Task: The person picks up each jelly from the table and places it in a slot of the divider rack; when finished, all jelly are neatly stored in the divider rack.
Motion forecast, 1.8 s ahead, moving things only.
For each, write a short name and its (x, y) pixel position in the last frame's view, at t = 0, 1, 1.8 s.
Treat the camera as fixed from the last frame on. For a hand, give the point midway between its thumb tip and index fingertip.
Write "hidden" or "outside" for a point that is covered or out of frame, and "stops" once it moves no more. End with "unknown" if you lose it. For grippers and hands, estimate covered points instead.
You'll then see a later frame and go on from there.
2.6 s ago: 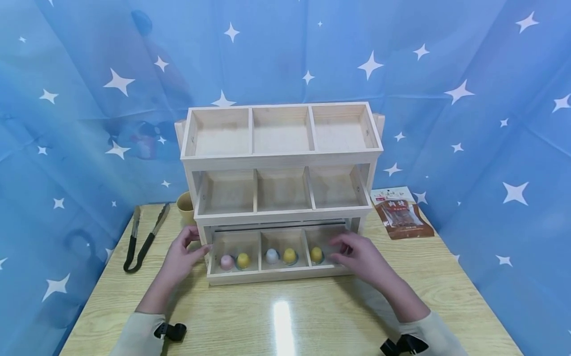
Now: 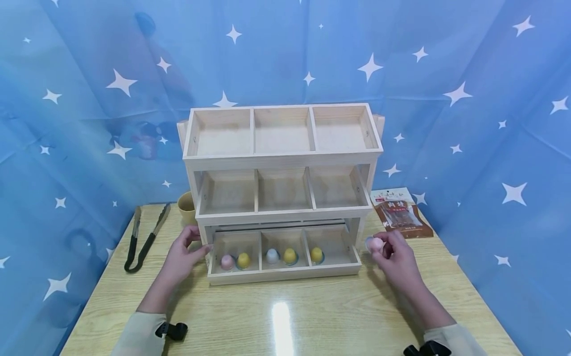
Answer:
pink jelly cup: (376, 244) (344, 250) (333, 252)
right hand: (382, 247) (350, 251) (341, 252)

